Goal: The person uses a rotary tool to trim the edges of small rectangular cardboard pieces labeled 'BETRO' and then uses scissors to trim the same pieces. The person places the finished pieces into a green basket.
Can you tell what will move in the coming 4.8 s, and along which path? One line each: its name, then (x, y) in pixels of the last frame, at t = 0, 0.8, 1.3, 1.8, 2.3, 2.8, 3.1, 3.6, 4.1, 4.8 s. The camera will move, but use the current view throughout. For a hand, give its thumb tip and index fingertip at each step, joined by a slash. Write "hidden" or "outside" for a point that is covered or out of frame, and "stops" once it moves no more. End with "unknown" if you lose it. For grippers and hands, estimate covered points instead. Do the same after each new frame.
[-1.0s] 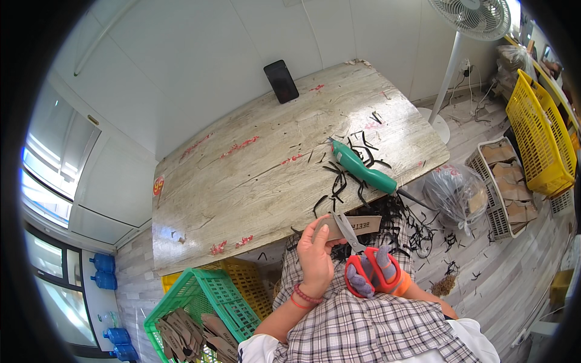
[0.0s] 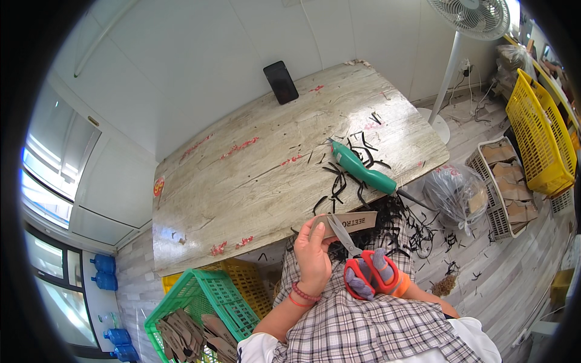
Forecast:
brown cardboard piece with black lettering: (345, 224) (346, 223) (340, 241) (341, 228) (342, 228) (341, 227) (342, 227) (344, 233) (341, 232) (344, 247)
red-handled scissors: (359, 256) (352, 258) (372, 238) (350, 261) (352, 260) (352, 260) (352, 259) (358, 253) (376, 239) (368, 240)
left hand: (320, 225)/(323, 216) (324, 228)/(326, 219) (327, 245)/(329, 237) (317, 232)/(319, 225) (317, 232)/(320, 225) (318, 232)/(321, 223) (318, 232)/(320, 224) (322, 237)/(325, 230) (317, 233)/(319, 227) (333, 240)/(334, 230)
right hand: (384, 249)/(349, 280) (366, 269)/(346, 276) (385, 243)/(359, 256) (362, 263)/(344, 278) (368, 262)/(348, 280) (368, 260)/(348, 279) (370, 260)/(350, 283) (374, 255)/(351, 272) (362, 258)/(362, 250) (354, 258)/(363, 237)

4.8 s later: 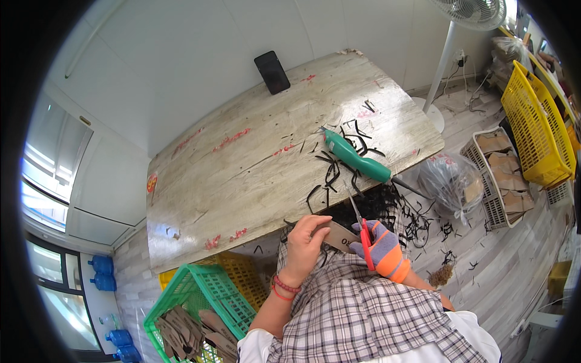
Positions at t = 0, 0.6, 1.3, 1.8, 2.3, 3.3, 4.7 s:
brown cardboard piece with black lettering: (339, 237) (338, 240) (336, 233) (326, 234) (324, 236) (330, 240) (322, 231)
left hand: (327, 230)/(328, 219) (329, 237)/(331, 230) (319, 230)/(321, 216) (312, 223)/(317, 219) (315, 227)/(319, 223) (315, 231)/(316, 223) (319, 219)/(321, 215)
right hand: (350, 248)/(358, 227) (347, 252)/(355, 232) (350, 247)/(354, 228) (357, 245)/(369, 226) (354, 246)/(367, 228) (341, 247)/(344, 228) (353, 249)/(354, 232)

